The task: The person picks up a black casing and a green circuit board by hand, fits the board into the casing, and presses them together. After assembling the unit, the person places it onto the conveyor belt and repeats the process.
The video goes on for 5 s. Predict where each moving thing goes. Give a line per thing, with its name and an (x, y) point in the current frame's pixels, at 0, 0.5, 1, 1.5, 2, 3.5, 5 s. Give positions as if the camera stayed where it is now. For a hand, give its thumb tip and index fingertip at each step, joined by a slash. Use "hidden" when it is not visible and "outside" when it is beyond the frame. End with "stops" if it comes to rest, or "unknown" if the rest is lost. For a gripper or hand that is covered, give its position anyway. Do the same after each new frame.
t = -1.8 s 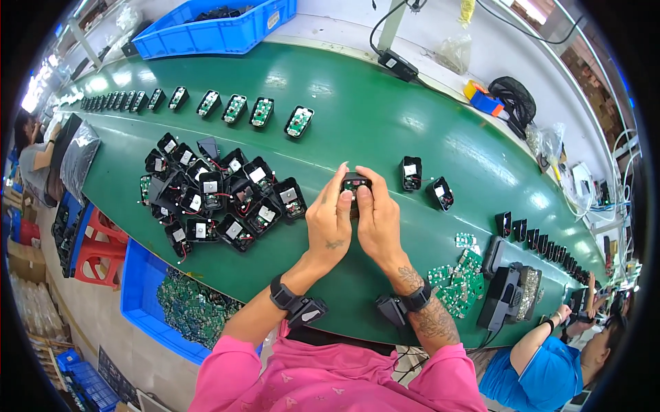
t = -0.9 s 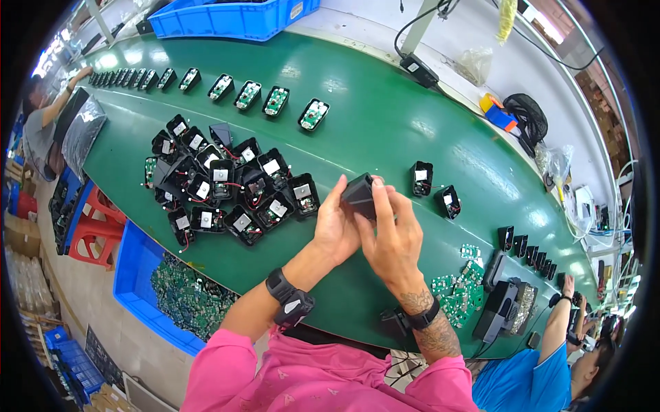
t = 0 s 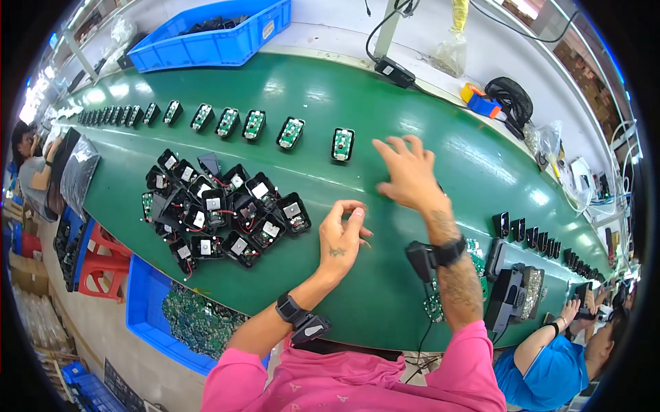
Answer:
black casing: (395, 214) (384, 235) (384, 239) (388, 243) (405, 242) (401, 243) (413, 255)
green circuit board: hidden hidden (470, 245) (422, 254) (415, 254) (405, 251) (428, 264)
left hand: (359, 210)/(361, 208) (390, 244)/(385, 200) (394, 261)/(397, 249) (396, 263)/(395, 261) (402, 267)/(400, 216) (388, 260)/(403, 226) (395, 274)/(415, 247)
right hand: (385, 185)/(381, 142) (416, 250)/(425, 205) (469, 251)/(468, 234) (418, 257)/(416, 247) (411, 258)/(409, 254) (404, 264)/(406, 264) (417, 267)/(417, 279)

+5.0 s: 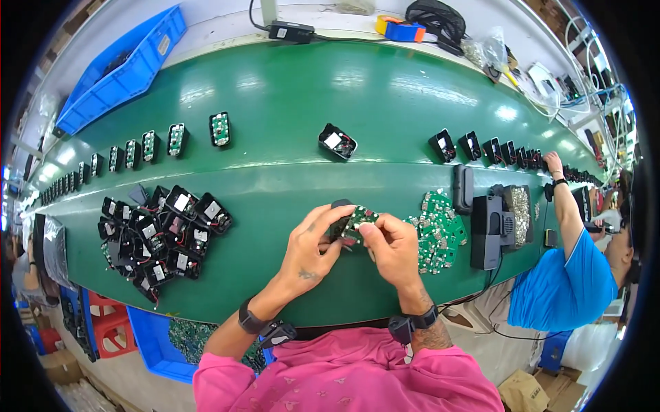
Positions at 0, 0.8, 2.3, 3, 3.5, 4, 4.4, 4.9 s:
black casing: (341, 218) (336, 219) (232, 131) stops
black casing: (337, 142) (337, 142) (303, 137) (330, 217) (327, 220) (320, 217) stops
green circuit board: (357, 226) (337, 222) (232, 130) stops
green circuit board: hidden hidden hidden hidden (401, 209) (363, 214) (348, 224) (342, 226)
left hand: (340, 242)/(349, 206) (334, 229)/(339, 199) (287, 188)/(281, 177) (344, 226)/(343, 209) (346, 232)/(330, 203) (336, 225)/(341, 221) (333, 223)/(338, 218) (332, 222)/(338, 217)
right hand: (360, 227)/(366, 240) (347, 223)/(357, 232) (303, 135)/(309, 100) (407, 237)/(403, 217) (394, 221)/(393, 193) (374, 208)/(368, 199) (360, 218)/(355, 211) (354, 223)/(351, 215)

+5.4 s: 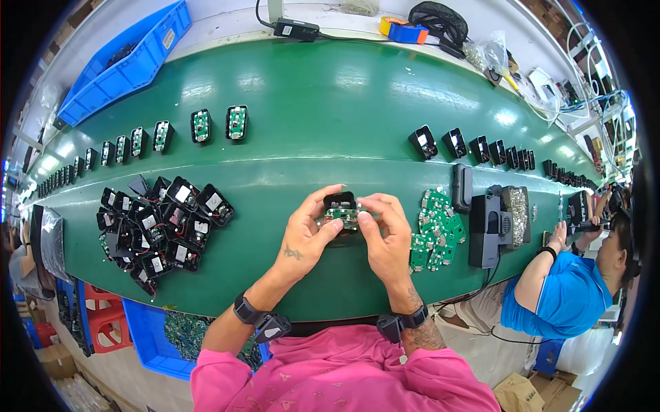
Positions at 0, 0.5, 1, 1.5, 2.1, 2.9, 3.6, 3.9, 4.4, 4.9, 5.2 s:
black casing: (340, 209) (334, 204) (336, 203) (343, 202) (342, 212) (348, 212) (337, 214) (332, 217) (276, 189) (238, 124) (238, 124)
green circuit board: (341, 216) (339, 213) (341, 215) (345, 213) (344, 221) (344, 226) (337, 217) (332, 215) (275, 185) (238, 123) (238, 123)
left hand: (343, 226)/(339, 187) (338, 220)/(334, 187) (335, 221)/(335, 188) (338, 224)/(345, 195) (339, 234)/(335, 194) (329, 225)/(339, 188) (331, 211)/(331, 195) (326, 207)/(325, 195) (279, 184)/(280, 174) (300, 190)/(304, 194) (320, 218)/(313, 202)
right hand: (360, 216)/(360, 202) (348, 224)/(346, 215) (352, 223)/(353, 221) (349, 222)/(352, 224) (344, 226)/(348, 222) (350, 226)/(354, 232) (351, 214)/(358, 209) (336, 216)/(336, 193) (297, 173)/(294, 156) (258, 141)/(254, 103) (245, 215)/(224, 184)

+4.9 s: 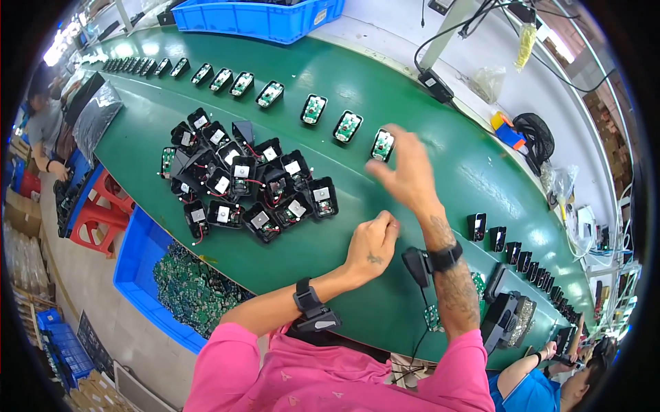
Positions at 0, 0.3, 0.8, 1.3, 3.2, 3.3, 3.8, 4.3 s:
black casing: (323, 198) (329, 199) (435, 256) (421, 258) (426, 255) (425, 252) (431, 255) (423, 248)
green circuit board: hidden hidden hidden (455, 303) (425, 264) (423, 262) (426, 267) (420, 259)
left hand: (393, 225)/(392, 229) (388, 254)/(389, 237) (420, 272)/(427, 218) (416, 270)/(421, 273) (413, 270)/(424, 245) (411, 267)/(423, 241) (410, 270)/(431, 251) (407, 262)/(423, 239)
right hand: (380, 165)/(394, 132) (335, 219)/(336, 183) (424, 284)/(444, 239) (444, 311)/(451, 294) (423, 274)/(425, 272) (421, 274)/(423, 273) (421, 278)/(424, 280) (414, 268)/(417, 270)

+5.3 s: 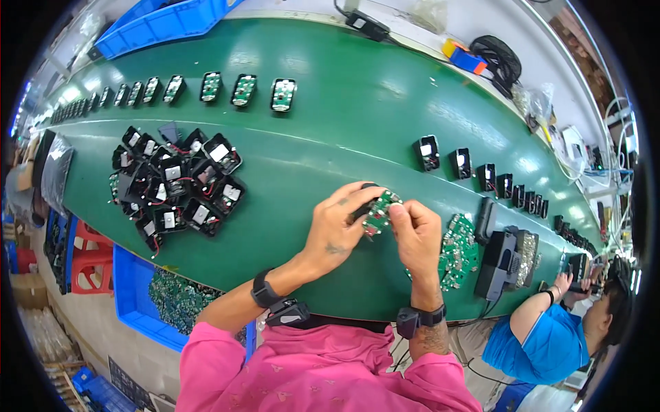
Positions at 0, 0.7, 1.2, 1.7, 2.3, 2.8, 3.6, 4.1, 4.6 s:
black casing: (369, 200) (384, 204) (377, 203) (376, 205) (316, 100) stops
black casing: (427, 152) (427, 152) (427, 152) (427, 152) (427, 152) (391, 184) (395, 214) (398, 216) (402, 207)
green circuit board: (381, 212) (384, 213) (377, 205) (376, 206) (316, 99) stops
green circuit board: hidden hidden hidden hidden hidden (426, 275) (426, 275) (422, 278) (411, 218)
left hand: (372, 216)/(382, 192) (363, 213)/(379, 182) (365, 198)/(369, 183) (361, 198)/(365, 182) (326, 166)/(328, 165) (385, 216)/(373, 162) (384, 215)/(388, 219) (383, 217)/(385, 222) (370, 219)/(382, 214)
right hand: (393, 206)/(393, 223) (387, 206)/(392, 222) (377, 203)/(381, 180) (375, 201)/(375, 183) (330, 104)/(346, 85) (375, 202)/(389, 171) (420, 273)/(420, 260) (416, 301)/(413, 269) (403, 211)/(405, 212)

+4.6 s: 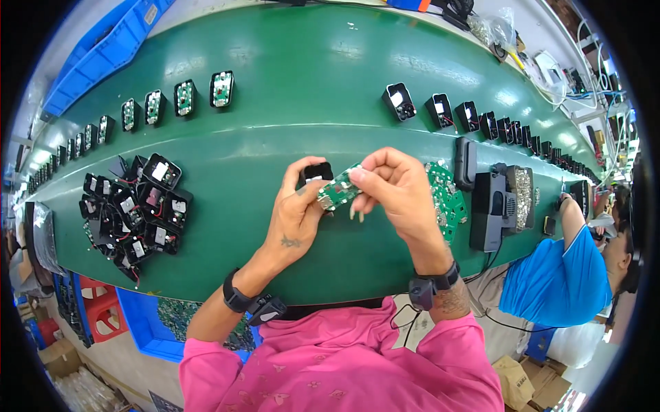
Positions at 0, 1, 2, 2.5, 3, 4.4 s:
black casing: (317, 180) (331, 181) (329, 181) (332, 187) (328, 183) (336, 184)
green circuit board: (340, 188) (333, 194) (333, 194) (332, 199) (330, 195) (342, 188)
left hand: (323, 194)/(334, 185) (333, 201)/(326, 158) (323, 204)/(321, 156) (320, 208)/(329, 163) (335, 207)/(336, 162) (318, 200)/(328, 159)
right hand: (353, 177)/(358, 177) (345, 186)/(352, 180) (339, 206)/(340, 205) (338, 209)/(341, 209) (345, 187)/(350, 192) (339, 191)/(347, 202)

